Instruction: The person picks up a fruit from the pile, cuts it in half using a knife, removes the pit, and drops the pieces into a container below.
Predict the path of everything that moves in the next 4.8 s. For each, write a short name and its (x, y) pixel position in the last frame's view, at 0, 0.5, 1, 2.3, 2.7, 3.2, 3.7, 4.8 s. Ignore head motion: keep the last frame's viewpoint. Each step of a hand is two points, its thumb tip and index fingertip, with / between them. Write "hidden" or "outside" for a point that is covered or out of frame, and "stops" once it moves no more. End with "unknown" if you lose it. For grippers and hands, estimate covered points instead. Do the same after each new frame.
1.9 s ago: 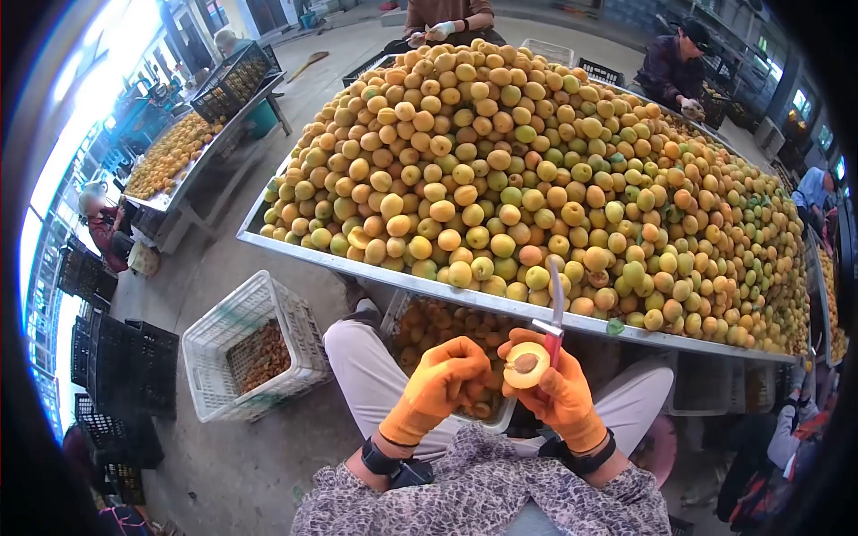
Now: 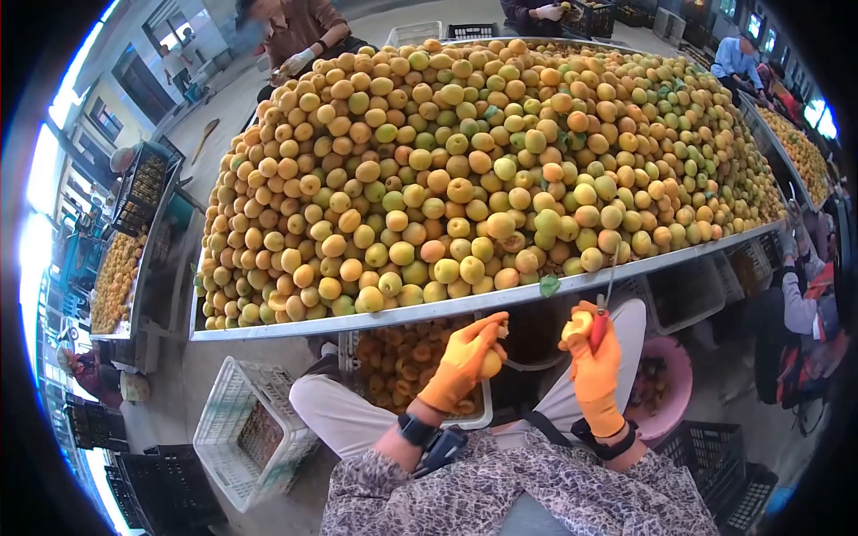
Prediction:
red-handled knife: (603, 308) (498, 347) (528, 324) (442, 373) (440, 389) (444, 381) (452, 379) (446, 395)
yellow-orange apricot: (491, 362) (434, 370) hidden hidden hidden hidden hidden hidden
yellow-orange apricot: hidden hidden hidden (434, 377) (433, 391) (439, 382) (384, 358) (408, 375)
left hand: (499, 335)/(505, 329) (438, 358)/(437, 349) (440, 220)/(442, 196) (451, 389)/(449, 352) (447, 397)/(442, 372) (449, 389)/(439, 371) (358, 357)/(386, 331) (369, 394)/(419, 340)
right hand: (567, 332)/(578, 309) (496, 357)/(505, 322) (528, 349)/(523, 344) (470, 390)/(465, 409) (455, 401)/(468, 416) (450, 395)/(456, 404) (472, 391)/(472, 420) (460, 416)/(452, 434)

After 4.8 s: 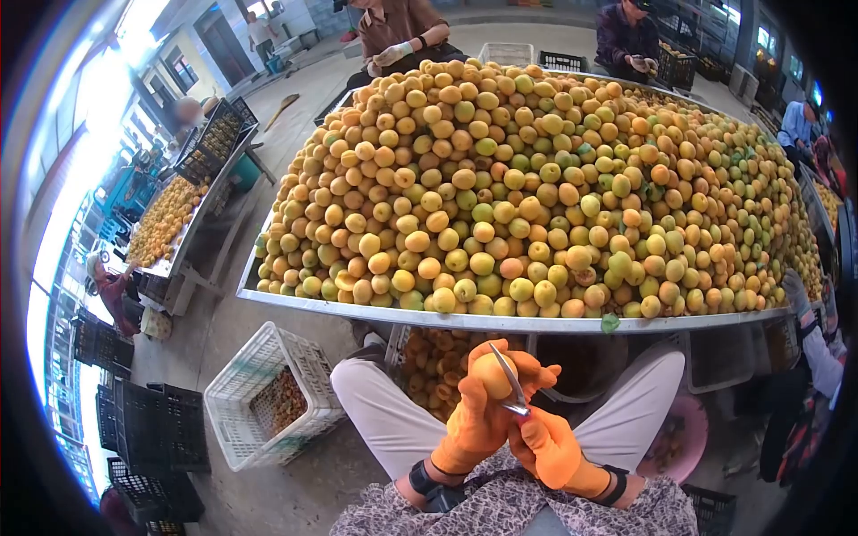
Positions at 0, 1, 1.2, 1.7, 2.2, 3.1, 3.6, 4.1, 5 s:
red-handled knife: (517, 401) (539, 432) (537, 435) (535, 431) (536, 431) (502, 388) (511, 364) (535, 334) (487, 379)
yellow-orange apricot: (493, 375) (505, 421) (498, 424) (497, 418) (506, 417) (499, 404) (497, 387) (436, 396) (458, 407)
left hand: (455, 385)/(507, 345) (493, 449)/(535, 381) (503, 456)/(519, 392) (507, 452)/(522, 396) (512, 446)/(525, 386) (485, 385)/(514, 360) (488, 379)/(499, 352) (407, 370)/(448, 373) (429, 371)/(469, 391)
right hand: (531, 421)/(510, 439) (543, 446)/(514, 433) (540, 449)/(526, 446) (536, 442)/(521, 436) (538, 443)/(517, 441) (507, 428)/(499, 376) (495, 405)/(497, 368) (516, 374)/(495, 353) (457, 433)/(464, 390)

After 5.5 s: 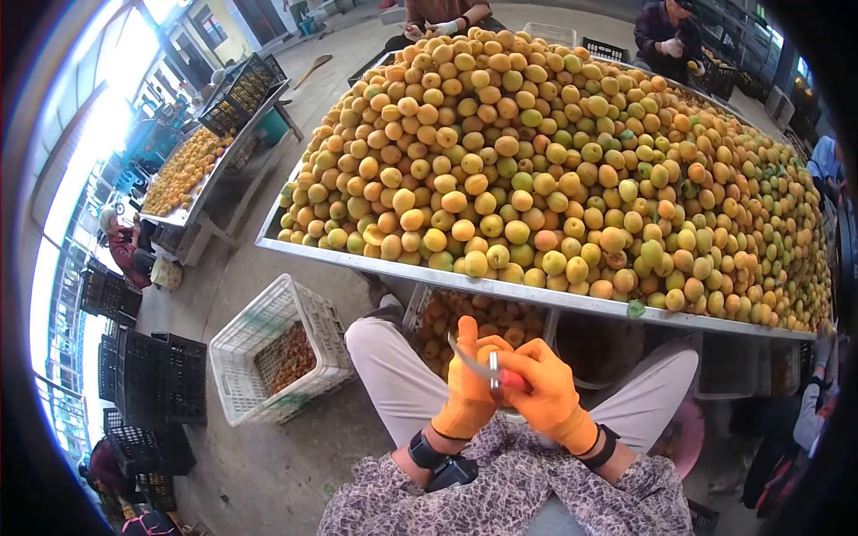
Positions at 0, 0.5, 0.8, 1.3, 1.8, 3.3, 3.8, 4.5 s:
red-handled knife: (491, 373) (543, 324) (597, 328) (661, 339) (695, 325) (618, 302) (558, 358) (548, 366)
yellow-orange apricot: (491, 364) (491, 356) (466, 358) hidden hidden hidden hidden hidden
yellow-orange apricot: hidden hidden hidden hidden hidden (577, 265) (531, 350) (527, 360)
left hand: (470, 333)/(504, 351) (460, 318)/(501, 341) (461, 331)/(473, 338) (478, 305)/(477, 298) (563, 205)/(559, 196) (546, 246)/(588, 238) (545, 377)/(555, 334) (548, 380)/(547, 346)
right hand: (498, 390)/(498, 358) (523, 360)/(516, 351) (562, 355)/(558, 343) (644, 355)/(645, 342) (689, 340)/(677, 345) (641, 325)/(609, 342) (582, 379)/(559, 400) (564, 384)/(553, 404)

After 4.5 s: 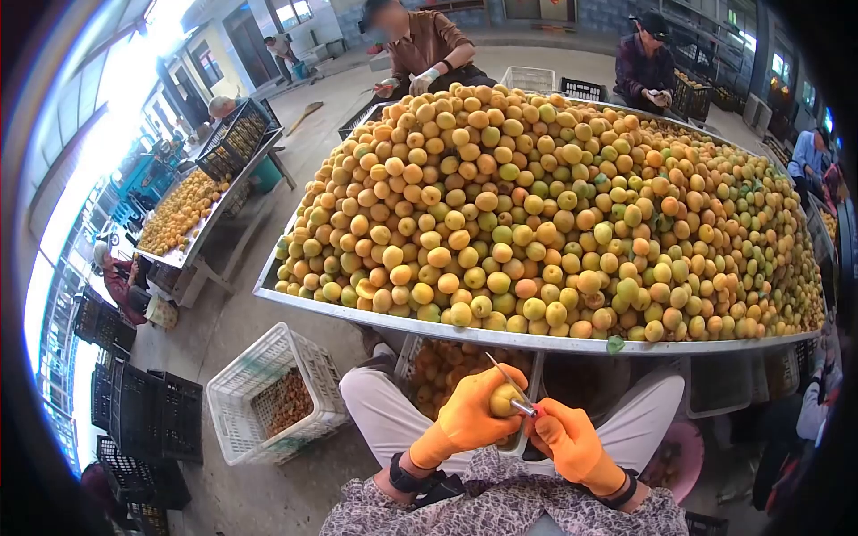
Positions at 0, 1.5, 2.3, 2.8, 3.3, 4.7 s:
red-handled knife: (523, 403) (517, 390) (519, 397) (514, 406) (524, 417) (555, 438)
yellow-orange apricot: (505, 399) (489, 364) (495, 369) (495, 381) (502, 396) (530, 422)
left hand: (526, 415)/(522, 386) (461, 365)/(507, 347) (463, 371)/(509, 349) (465, 386)/(512, 358) (486, 414)/(510, 364) (526, 458)/(554, 402)
right hand: (537, 417)/(530, 435) (534, 400)/(519, 427) (528, 414)/(520, 430) (517, 422)/(512, 424) (527, 430)/(523, 434) (552, 441)/(531, 435)

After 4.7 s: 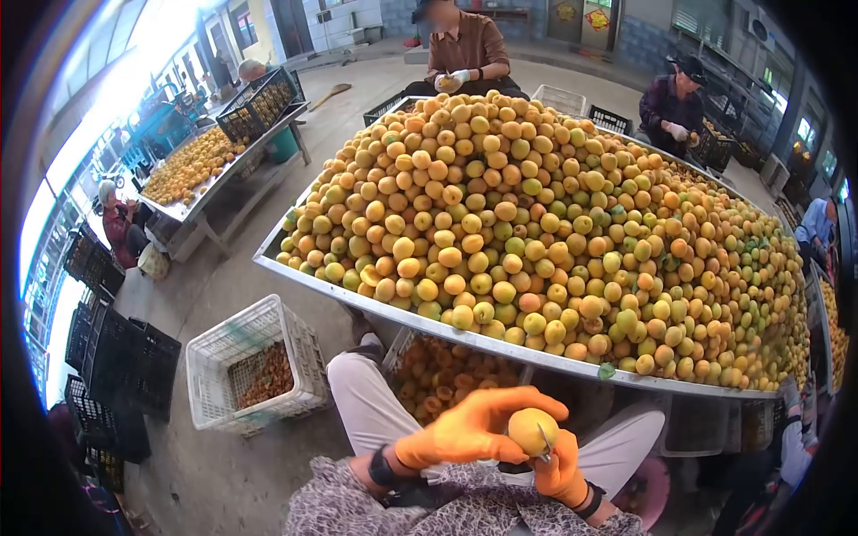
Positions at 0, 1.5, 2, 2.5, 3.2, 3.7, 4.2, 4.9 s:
red-handled knife: (547, 450) (522, 384) (550, 353) (492, 388) (498, 384) (503, 408) (511, 413) (524, 400)
yellow-orange apricot: (532, 430) (512, 403) (480, 401) (449, 408) (485, 410) (492, 428) (498, 427) (494, 418)
left hand: (526, 464)/(555, 413) (501, 388)/(517, 372) (464, 376)/(488, 373) (447, 384)/(463, 395) (475, 388)/(492, 382) (478, 399)/(505, 400) (487, 398)/(498, 409) (493, 399)/(509, 399)
right hand: (546, 453)/(522, 445) (505, 423)/(512, 386) (541, 389)/(517, 369) (480, 422)/(483, 396) (475, 432)/(497, 389) (476, 442)/(497, 418) (480, 438)/(499, 420) (489, 439)/(501, 401)

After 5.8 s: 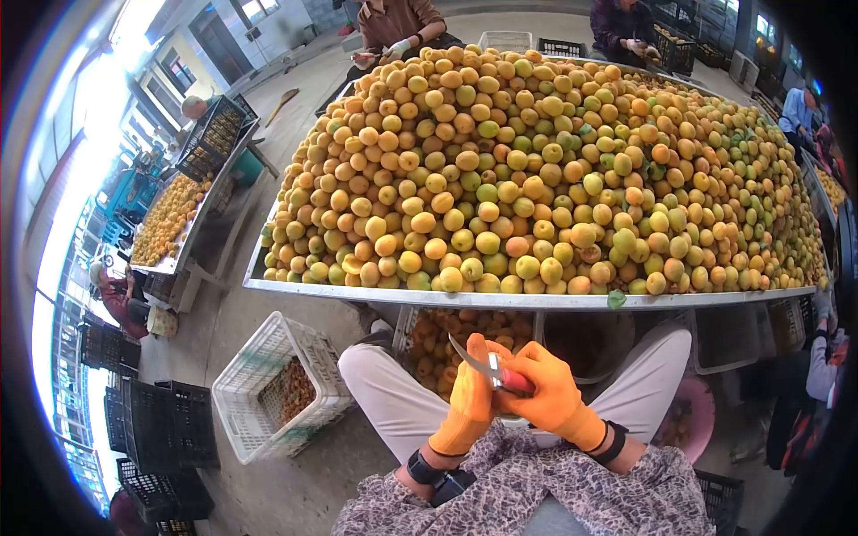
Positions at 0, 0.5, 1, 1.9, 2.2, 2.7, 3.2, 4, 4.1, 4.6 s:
red-handled knife: (493, 371) (549, 361) (633, 305) (563, 323) (550, 338) (533, 337) (532, 351) (523, 367) (523, 369) (531, 384)
yellow-orange apricot: (493, 375) (519, 368) hidden hidden hidden hidden hidden hidden hidden hidden
yellow-green apricot: (583, 234) (583, 234) (583, 234) (534, 325) (524, 342) (513, 346) (481, 323) (504, 342) (502, 344) (501, 358)
left hand: (481, 351)/(508, 359) (510, 340)/(525, 359) (578, 262)/(586, 233) (551, 348)/(543, 294) (543, 369)/(532, 318) (524, 357)/(517, 323) (452, 320)/(483, 295) (461, 331)/(521, 321) (466, 338)/(521, 322) (519, 389)/(520, 330)
right hand: (498, 396)/(500, 370) (553, 377)/(553, 368) (628, 324)/(638, 318) (582, 343)/(563, 354) (558, 359)/(556, 358) (540, 354)/(548, 361) (540, 376)/(538, 386) (523, 391)/(530, 350) (521, 393)/(530, 352) (524, 400)/(529, 397)

